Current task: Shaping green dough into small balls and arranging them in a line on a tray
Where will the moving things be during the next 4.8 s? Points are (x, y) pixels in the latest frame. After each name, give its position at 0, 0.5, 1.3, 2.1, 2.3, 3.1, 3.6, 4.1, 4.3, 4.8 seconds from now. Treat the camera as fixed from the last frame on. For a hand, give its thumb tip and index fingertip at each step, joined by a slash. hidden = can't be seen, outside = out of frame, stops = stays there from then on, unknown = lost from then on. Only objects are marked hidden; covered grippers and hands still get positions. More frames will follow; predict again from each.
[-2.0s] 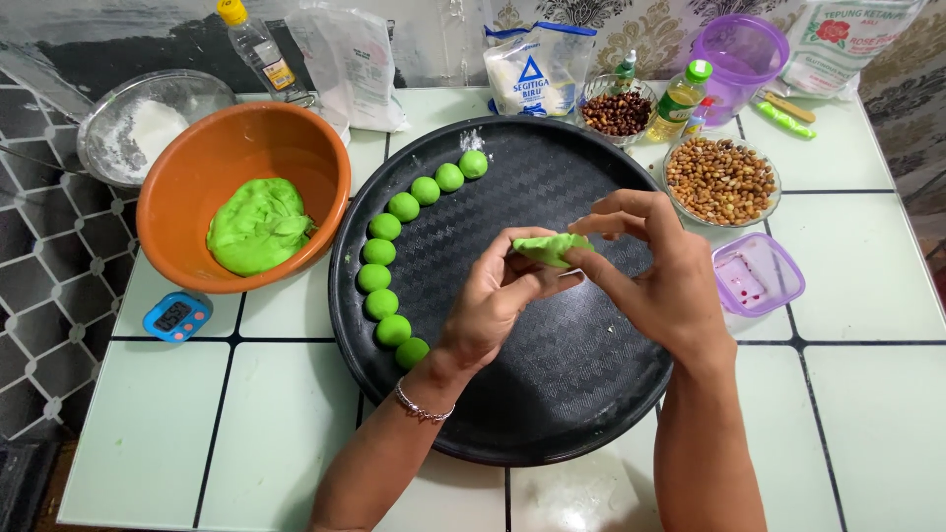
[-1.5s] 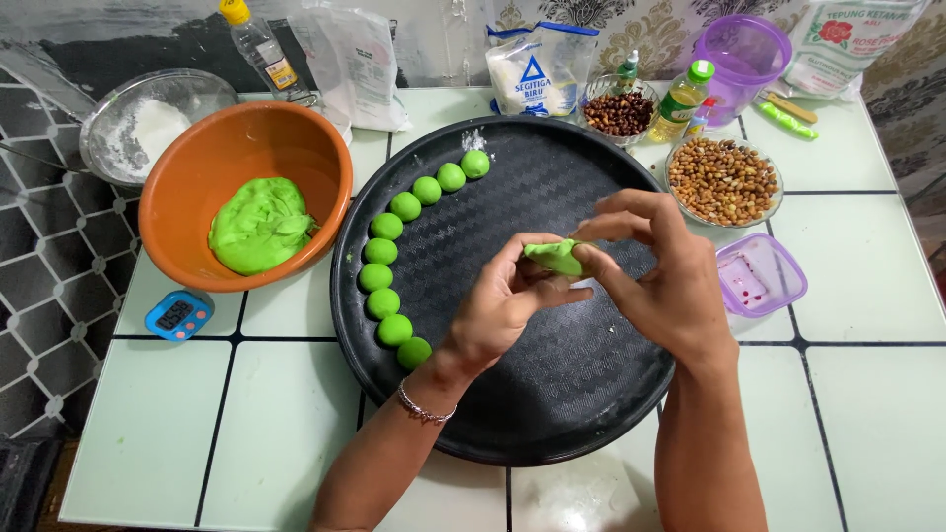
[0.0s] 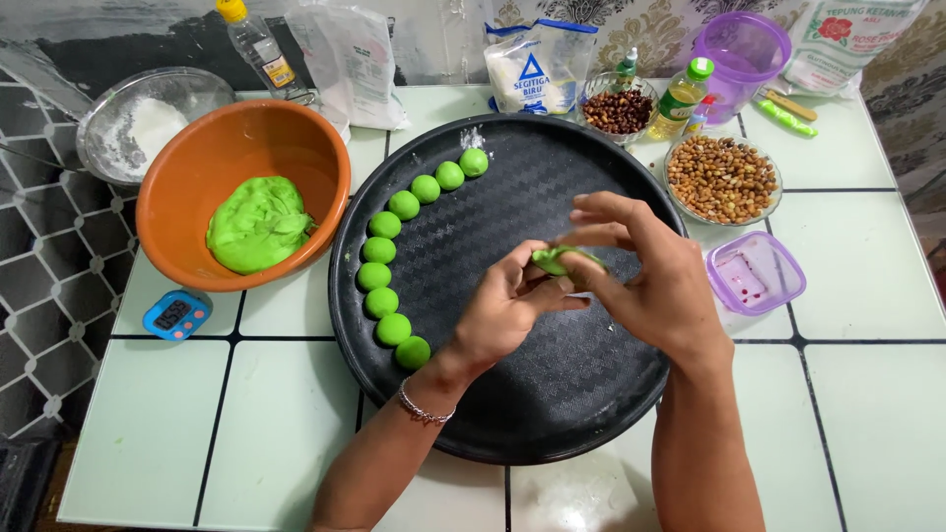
small piece of green dough: (559, 262) (558, 264) (566, 264) (572, 262) (574, 267) (574, 272) (580, 275) (585, 271) (585, 271) (578, 267)
right hand: (566, 260)/(583, 207) (574, 258)/(589, 205) (564, 265)/(582, 201) (561, 267)/(588, 194) (557, 274)/(589, 194) (548, 278)/(569, 197) (549, 286)/(571, 199) (557, 272)/(581, 199) (561, 268)/(587, 200) (565, 275)/(616, 212)

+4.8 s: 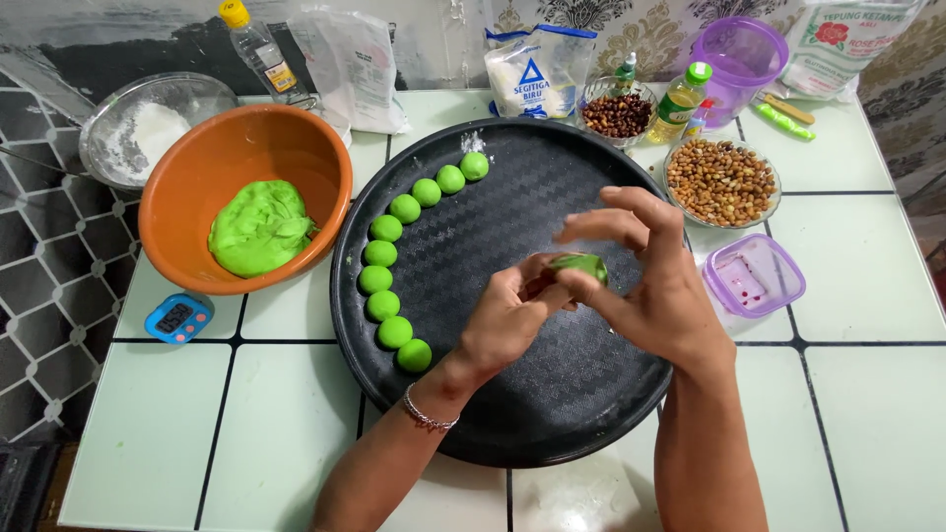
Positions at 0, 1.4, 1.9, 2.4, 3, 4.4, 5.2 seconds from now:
small piece of green dough: (579, 269) (560, 263) (556, 259) (552, 257) (545, 253) (536, 245) (556, 242)
left hand: (580, 283)/(582, 267) (559, 274)/(570, 249) (553, 272)/(563, 243) (552, 269)/(560, 242) (539, 263)/(550, 240) (524, 254)/(537, 238) (522, 250)/(545, 226)
right hand: (566, 277)/(616, 214) (584, 259)/(625, 199) (581, 256)/(626, 194) (580, 256)/(630, 188) (581, 255)/(622, 201) (575, 270)/(606, 196) (589, 241)/(585, 228)

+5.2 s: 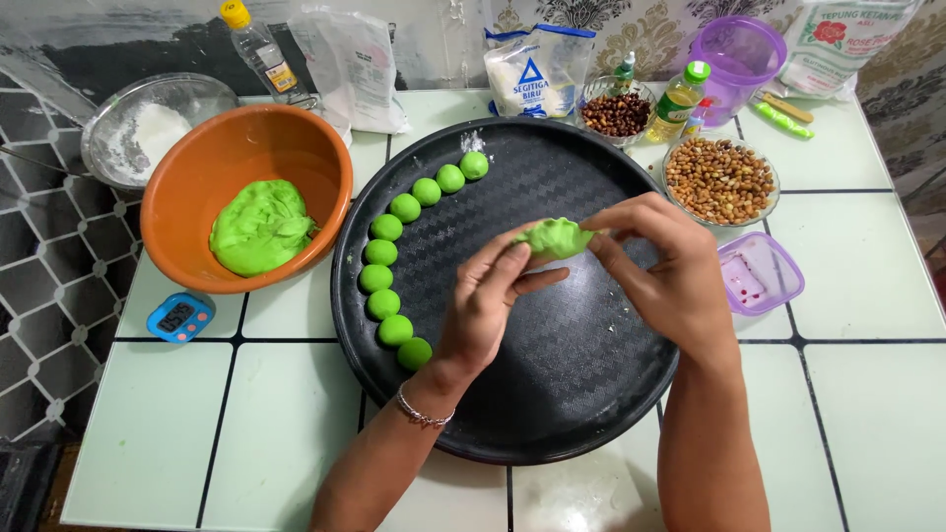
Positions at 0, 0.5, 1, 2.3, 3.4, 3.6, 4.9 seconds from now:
small piece of green dough: (554, 239) (554, 259) (547, 265) (551, 265) (546, 276) (548, 280) (544, 269)
left hand: (521, 247)/(544, 223) (552, 272)/(540, 248) (546, 261)/(538, 246) (533, 256)/(548, 237) (533, 256)/(529, 255) (535, 257)/(537, 248) (510, 240)/(558, 228)
right hand: (588, 238)/(583, 225) (572, 254)/(558, 241) (563, 257)/(564, 226) (561, 249)/(578, 199) (552, 280)/(560, 239) (556, 271)/(564, 239) (558, 259)/(567, 223)

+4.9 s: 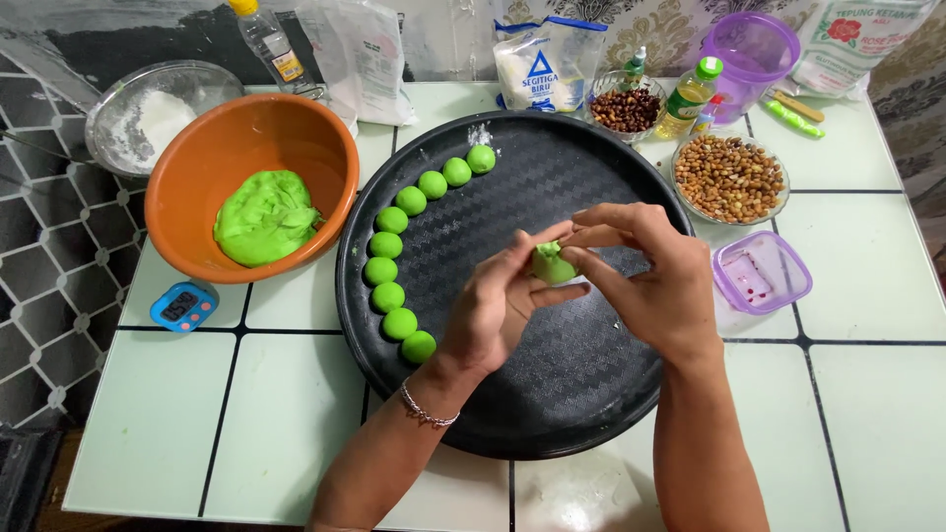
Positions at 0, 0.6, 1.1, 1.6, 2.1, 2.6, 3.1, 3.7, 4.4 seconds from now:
left hand: (520, 235)/(567, 223) (534, 255)/(560, 229) (551, 264)/(544, 213) (549, 257)/(566, 238) (522, 240)/(544, 242) (525, 241)/(546, 239) (533, 251)/(550, 240) (539, 250)/(555, 250) (540, 267)/(566, 237)
right hand: (568, 254)/(579, 219) (569, 249)/(585, 194) (572, 248)/(592, 199) (569, 254)/(590, 196) (561, 260)/(562, 211) (559, 258)/(568, 217) (561, 269)/(582, 194) (566, 246)/(595, 180) (569, 263)/(589, 203)

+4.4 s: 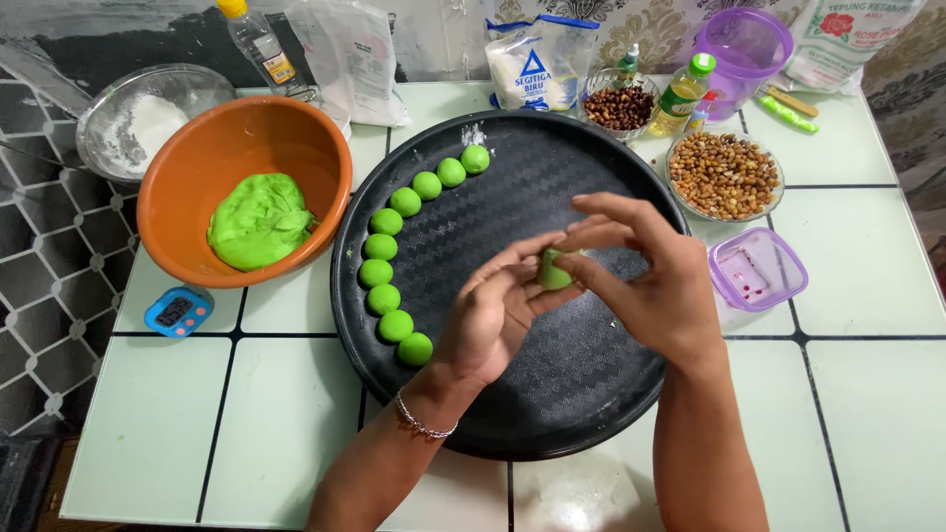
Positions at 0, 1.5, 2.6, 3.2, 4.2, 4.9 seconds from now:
left hand: (534, 267)/(560, 237) (534, 265)/(532, 221) (533, 257)/(545, 242) (517, 250)/(544, 245) (528, 255)/(529, 251) (542, 264)/(546, 253)
right hand: (563, 263)/(582, 203) (557, 264)/(585, 201) (556, 251)/(573, 213) (559, 248)/(575, 205) (539, 279)/(560, 206) (571, 245)/(591, 199)

